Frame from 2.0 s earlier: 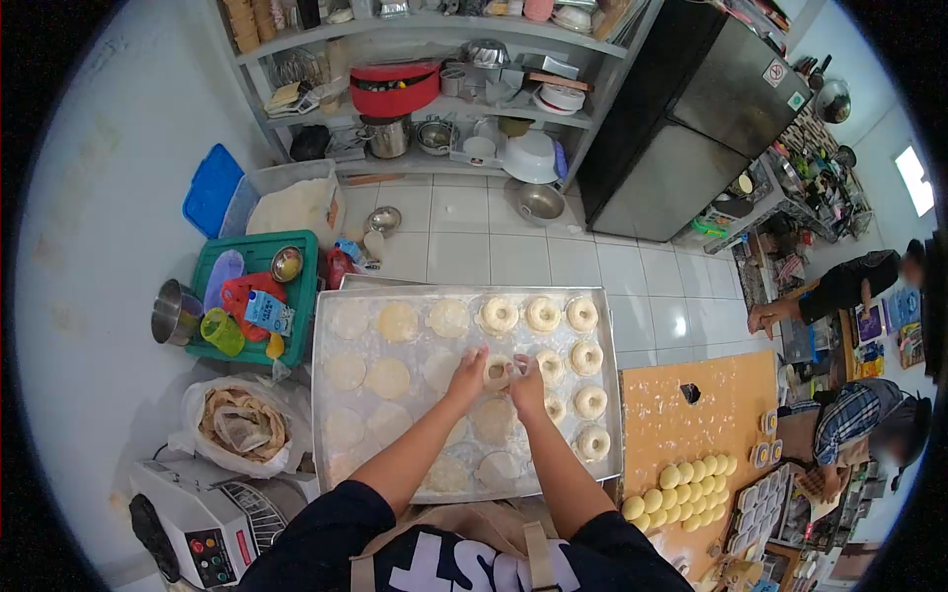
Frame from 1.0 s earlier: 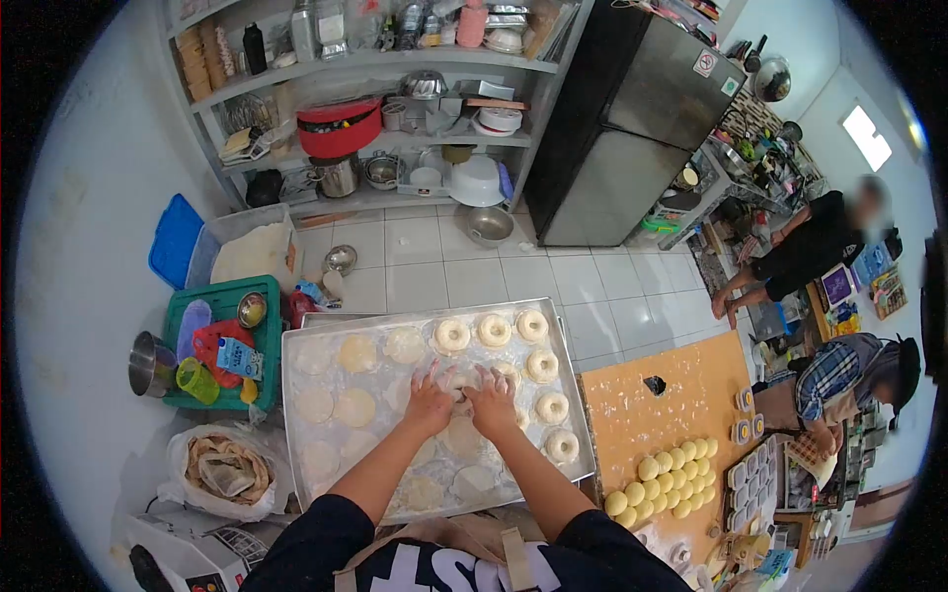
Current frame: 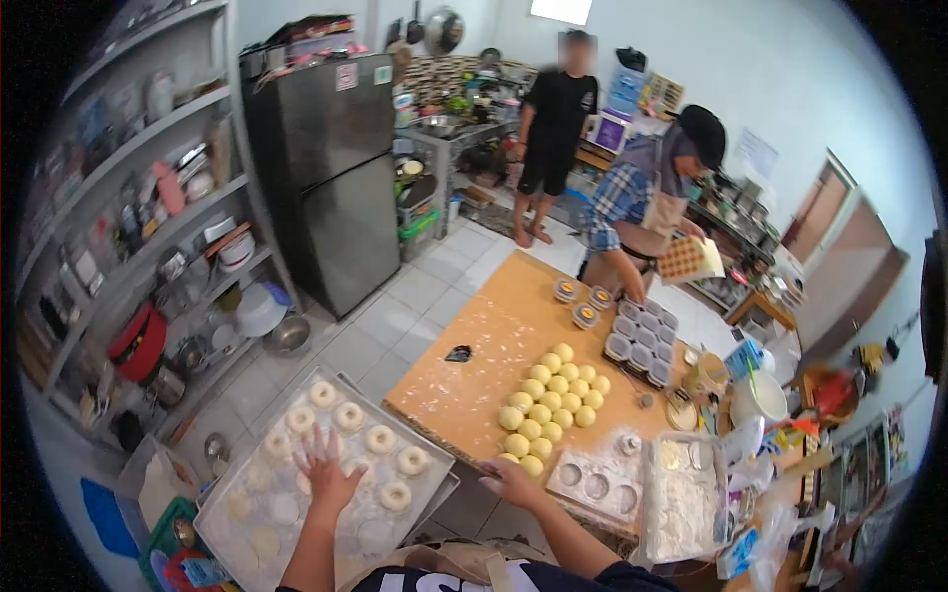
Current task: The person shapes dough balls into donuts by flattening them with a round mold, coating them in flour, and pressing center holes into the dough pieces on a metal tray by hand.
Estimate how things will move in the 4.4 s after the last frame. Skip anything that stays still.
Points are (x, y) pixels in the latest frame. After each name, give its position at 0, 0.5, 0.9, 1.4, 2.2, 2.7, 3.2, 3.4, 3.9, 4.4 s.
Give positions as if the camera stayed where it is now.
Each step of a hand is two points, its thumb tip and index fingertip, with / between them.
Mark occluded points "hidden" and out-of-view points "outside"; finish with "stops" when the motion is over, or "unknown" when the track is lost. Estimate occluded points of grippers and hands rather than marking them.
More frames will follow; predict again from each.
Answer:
floured dough piece: hidden hidden hidden (689, 528) (697, 520) (705, 526) (702, 532) (713, 505) (594, 476) (599, 474)
left hand: (367, 474)/(330, 431) (584, 495)/(593, 453) (599, 504)/(610, 460) (594, 509)/(609, 460) (591, 509)/(606, 461) (592, 510)/(605, 463) (586, 501)/(602, 459) (580, 497)/(596, 455) (567, 488)/(589, 453) (566, 483)/(588, 453)
right hand: (482, 482)/(479, 465) (677, 515)/(694, 508) (694, 518)/(701, 513) (683, 525)/(685, 521) (687, 529)/(695, 514) (701, 532)/(707, 519) (697, 536)/(704, 521) (713, 506)/(711, 498) (593, 479)/(595, 465) (629, 452)/(626, 447)

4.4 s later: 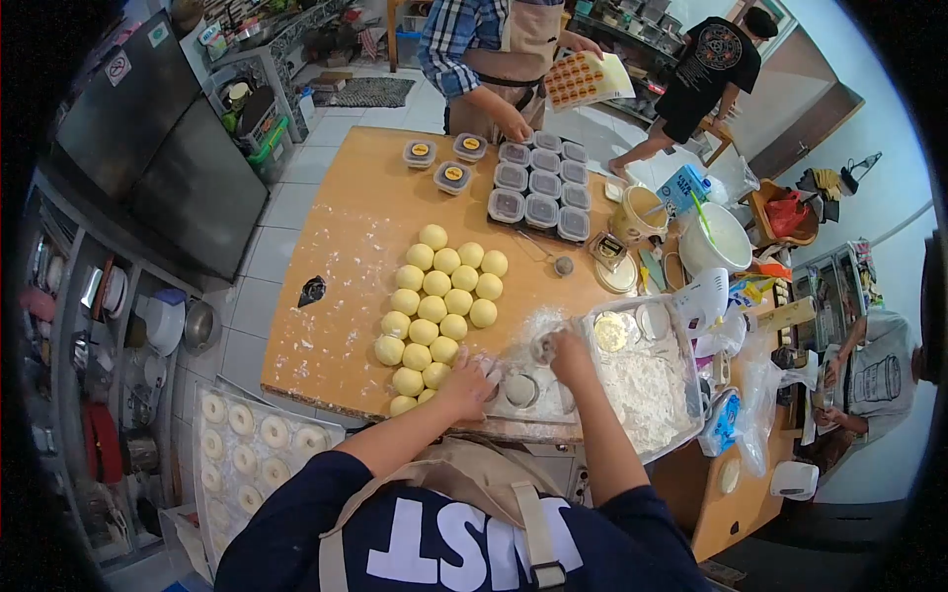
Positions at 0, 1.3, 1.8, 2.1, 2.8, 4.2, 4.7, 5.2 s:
round white dough press: (545, 346) (518, 390) (518, 389) (516, 390) (517, 390) (516, 389) (550, 360) (516, 388)
right hand: (552, 352)/(547, 345) (529, 395)/(522, 389) (528, 394)/(525, 386) (525, 394)/(524, 388) (530, 395)/(524, 388) (528, 397)/(521, 395) (554, 367)/(553, 355) (528, 396)/(523, 392)

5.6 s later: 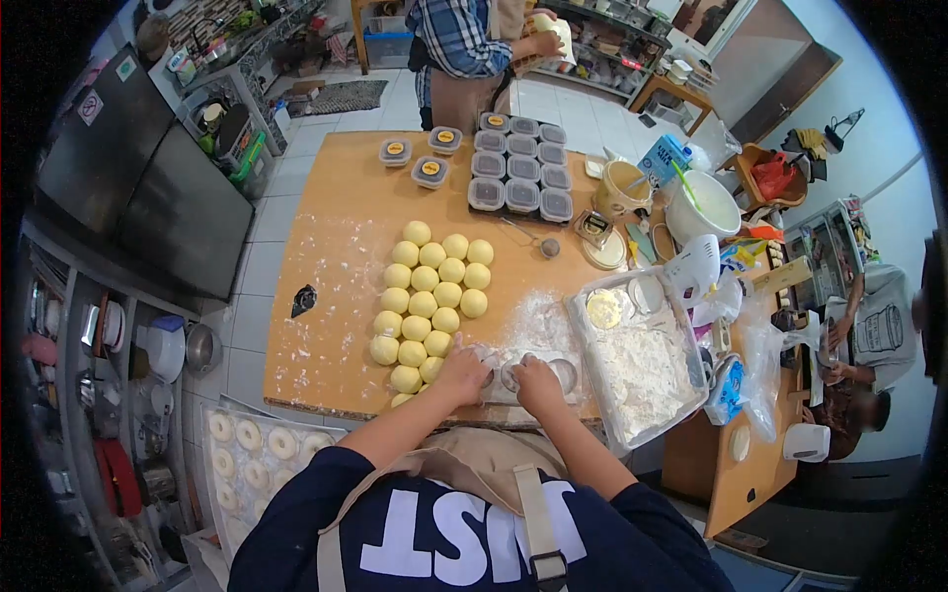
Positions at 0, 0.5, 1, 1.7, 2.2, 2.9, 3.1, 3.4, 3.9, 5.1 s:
round white dough press: (512, 376) (518, 376) (513, 375) (513, 377) (514, 376) (529, 364) (533, 369) (513, 377) (532, 339) (536, 314)
right hand: (525, 381)/(519, 377) (534, 381)/(525, 374) (531, 382)/(520, 375) (525, 383)/(518, 379) (530, 381)/(523, 376) (541, 368)/(531, 360) (544, 371)/(534, 364) (529, 382)/(521, 378) (543, 351)/(533, 339) (532, 377)/(527, 363)

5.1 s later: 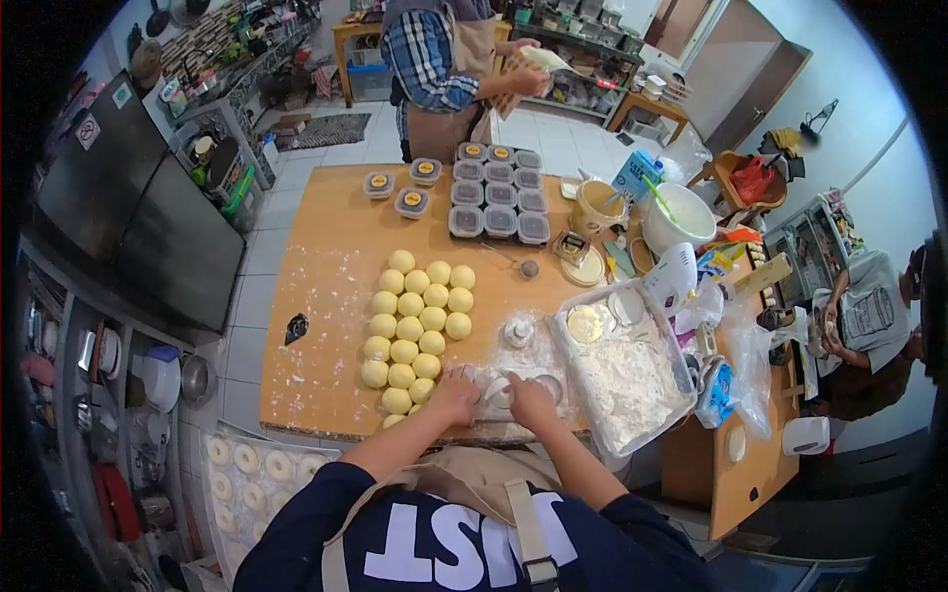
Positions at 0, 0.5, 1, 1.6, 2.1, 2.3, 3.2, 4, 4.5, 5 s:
floured dough piece: (498, 392) (498, 392) (503, 399) (585, 364) (467, 381) (396, 433) (273, 583) (267, 575) (281, 574) (277, 569)
white mold plate with round holes: (507, 392) (463, 338) (437, 357) (512, 389) (490, 388) stops
left hand: (469, 424)/(478, 381) (435, 408)/(408, 344) (418, 429)/(383, 366) (485, 435)/(476, 390) (475, 396)/(449, 365) (402, 443)/(370, 417) outside/(249, 570) outside/(256, 573) (253, 583)/(265, 563) (243, 583)/(254, 564)
right hand: (517, 392)/(512, 379) (540, 382)/(538, 368) (513, 394)/(508, 385) (584, 367)/(584, 350) (476, 391)/(478, 363) (407, 441)/(402, 417) (271, 580)/(230, 559) (272, 576)/(246, 563) (253, 584)/(254, 570) (243, 557)/(248, 550)

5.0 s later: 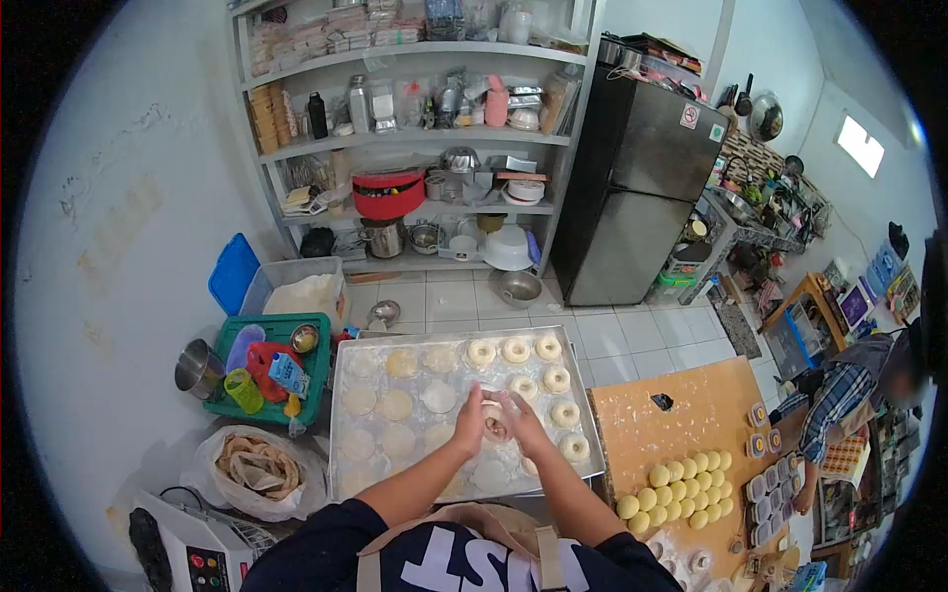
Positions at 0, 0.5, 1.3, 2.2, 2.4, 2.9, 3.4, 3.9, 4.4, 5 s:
left hand: (472, 383)/(496, 399) (473, 382)/(499, 395) (470, 380)/(496, 393) (469, 382)/(490, 398) (476, 384)/(490, 402) (469, 404)/(471, 416) (482, 429)/(475, 419) (477, 449)/(476, 425) (481, 452)/(475, 418) (492, 431)/(488, 374)
right hand: (507, 389)/(500, 391) (521, 388)/(513, 385) (513, 385)/(506, 384) (501, 389)/(495, 390) (497, 391)/(494, 393) (489, 416)/(494, 418) (501, 427)/(504, 418) (500, 443)/(488, 428) (512, 433)/(511, 407) (614, 494)/(632, 477)

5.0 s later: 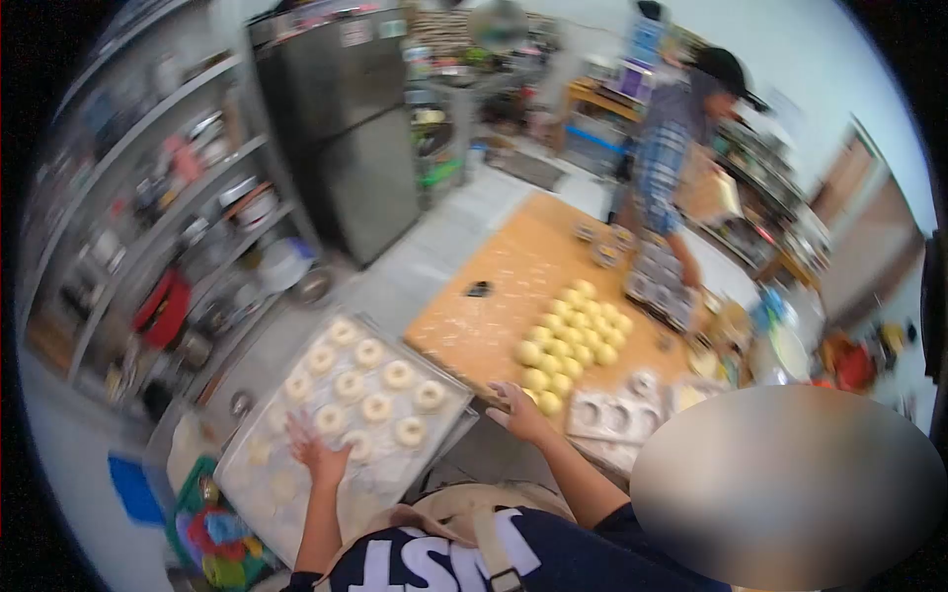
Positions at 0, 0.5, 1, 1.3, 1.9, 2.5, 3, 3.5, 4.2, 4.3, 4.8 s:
floured dough piece: hidden (702, 459) (708, 479) (710, 485) (720, 484) (721, 483) (724, 474) (659, 423) (621, 414) (621, 414) hidden
round white dough press: (643, 385) (643, 385) (643, 385) (643, 385) (643, 385) (643, 385) (643, 385) (643, 385) (641, 383) (637, 385) (615, 416)
left hand: (350, 446)/(300, 409) (519, 416)/(506, 359) unknown
right hand: (489, 411)/(492, 384) (695, 462)/(706, 449) (700, 487)/(705, 473) (702, 490)/(709, 478) (718, 490)/(721, 476) (715, 489)/(720, 477) (721, 476)/(724, 467) (656, 423)/(656, 411) (650, 392)/(651, 381) (650, 389)/(646, 379) (632, 415)/(631, 408)

